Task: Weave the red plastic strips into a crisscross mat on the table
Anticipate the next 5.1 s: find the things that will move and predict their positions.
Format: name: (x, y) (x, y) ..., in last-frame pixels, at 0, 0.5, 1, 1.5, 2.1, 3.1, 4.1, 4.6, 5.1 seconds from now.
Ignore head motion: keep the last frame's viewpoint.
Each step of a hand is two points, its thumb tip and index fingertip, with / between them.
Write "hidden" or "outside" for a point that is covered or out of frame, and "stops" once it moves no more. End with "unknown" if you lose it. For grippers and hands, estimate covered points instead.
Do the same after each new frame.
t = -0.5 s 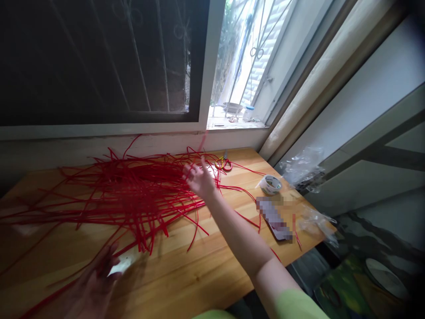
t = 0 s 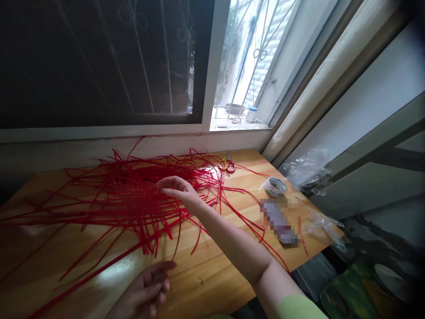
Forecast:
woven red strip mat: (138, 204) (138, 204) (141, 206) (148, 197) (155, 203) (154, 207) (150, 213) (149, 212) (154, 213)
right hand: (166, 190)/(163, 185) (172, 215)/(176, 201) (175, 220)/(176, 216) (185, 183)/(186, 185) (189, 200)/(187, 197) (179, 213)/(175, 211) (195, 242)/(183, 233) (190, 232)/(182, 225) (166, 216)/(167, 197)

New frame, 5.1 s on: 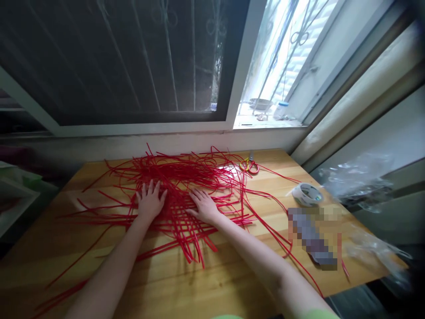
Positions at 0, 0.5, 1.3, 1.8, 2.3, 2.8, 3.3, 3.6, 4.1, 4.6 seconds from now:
woven red strip mat: (176, 207) (177, 214) (191, 237) (189, 232) (191, 227) (193, 228) (196, 229) (196, 230) (192, 228) (193, 228)
left hand: (166, 192)/(159, 183) (153, 190)/(143, 182) (178, 205)/(172, 191) (168, 225)/(167, 210) (174, 235)/(171, 213) (197, 250)/(184, 218) (199, 253)/(190, 219) (196, 270)/(195, 226) (184, 254)/(184, 227) (173, 217)/(170, 201)
right hand: (186, 211)/(188, 193) (194, 216)/(195, 201) (200, 171)/(195, 158) (206, 244)/(207, 220) (212, 208)/(208, 199) (231, 240)/(230, 238) (215, 232)/(215, 235) (214, 231)/(215, 232) (203, 244)/(203, 222) (208, 224)/(214, 206)

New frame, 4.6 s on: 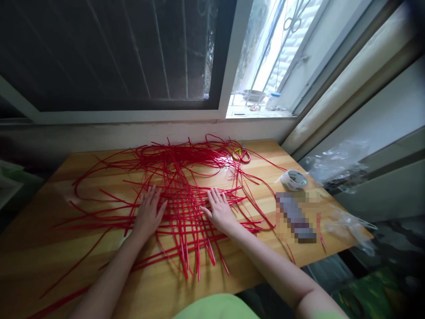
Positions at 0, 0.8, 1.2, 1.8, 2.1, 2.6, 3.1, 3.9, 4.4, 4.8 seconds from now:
left hand: (166, 203)/(163, 188) (167, 202)/(163, 192) (162, 201)/(160, 193) (159, 201)/(159, 194) (159, 201)/(159, 194) (147, 202)/(150, 192) (149, 203)/(141, 192) (161, 196)/(163, 190) (173, 190)/(173, 183) (174, 193)/(178, 187)
right hand: (201, 209)/(207, 192) (200, 195)/(206, 182) (203, 194)/(207, 182) (314, 235)/(325, 233) (308, 233)/(321, 231) (269, 208)/(271, 199) (166, 234)/(158, 219) (162, 231)/(164, 221) (166, 225)/(169, 221) (167, 225)/(170, 223)

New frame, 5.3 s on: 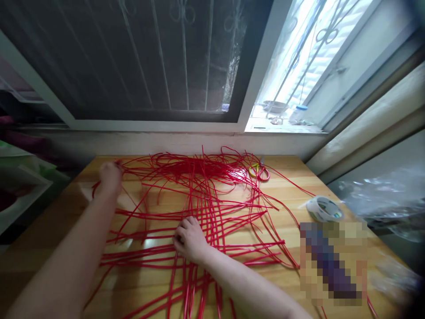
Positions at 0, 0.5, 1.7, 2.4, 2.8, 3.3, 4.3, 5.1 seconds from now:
woven red strip mat: (203, 228) (201, 229) (199, 231) (198, 231) (198, 233) (200, 238) stops
single red plastic strip: (120, 166) (103, 110) hidden hidden hidden hidden hidden hidden
left hand: (122, 154)/(125, 159) (97, 118)/(99, 112) (179, 210)/(186, 199) (184, 201)/(180, 190) (185, 215)/(184, 215) (188, 236)/(183, 237) (183, 238)/(179, 240) (184, 228)/(181, 223)
right hand: (175, 239)/(177, 239) (174, 240)/(175, 238) (208, 218)/(206, 202) (205, 215)/(207, 201) (212, 210)/(211, 201) (216, 214)/(211, 210) (193, 225)/(187, 223) (193, 225)/(188, 222)

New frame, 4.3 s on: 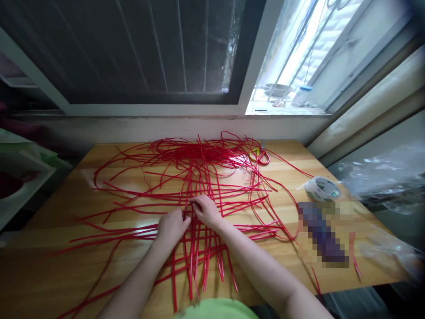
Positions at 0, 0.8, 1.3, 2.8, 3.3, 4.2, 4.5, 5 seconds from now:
left hand: (185, 216)/(182, 218) (186, 208)/(183, 203) (183, 204)/(182, 204) (179, 208)/(174, 209) (182, 211)/(181, 214) (170, 206)/(172, 200) (169, 193)/(171, 187) (165, 269)/(175, 230)
right hand: (194, 205)/(189, 203) (194, 205)/(189, 202) (195, 204)/(189, 202) (195, 205)/(190, 202) (195, 205)/(191, 203) (180, 289)/(167, 282) (182, 285)/(170, 270) (231, 231)/(227, 212)

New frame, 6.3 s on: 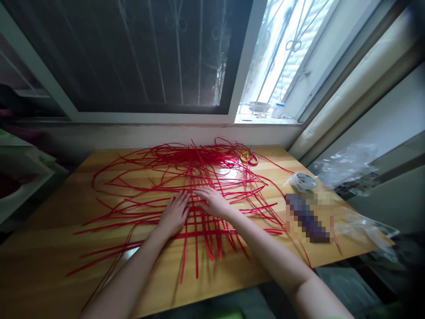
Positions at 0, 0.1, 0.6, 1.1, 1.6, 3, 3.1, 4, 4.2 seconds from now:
left hand: (189, 208)/(191, 195) (189, 209)/(190, 196) (188, 195)/(190, 188) (191, 199)/(188, 188) (191, 200)/(187, 188) (187, 196)/(185, 185) (187, 196)/(185, 184) (181, 194)/(179, 184) (187, 197)/(182, 184)
right hand: (197, 204)/(193, 193) (192, 208)/(189, 194) (193, 210)/(188, 196) (192, 194)/(190, 186) (173, 178)/(175, 174) (202, 185)/(199, 177) stops

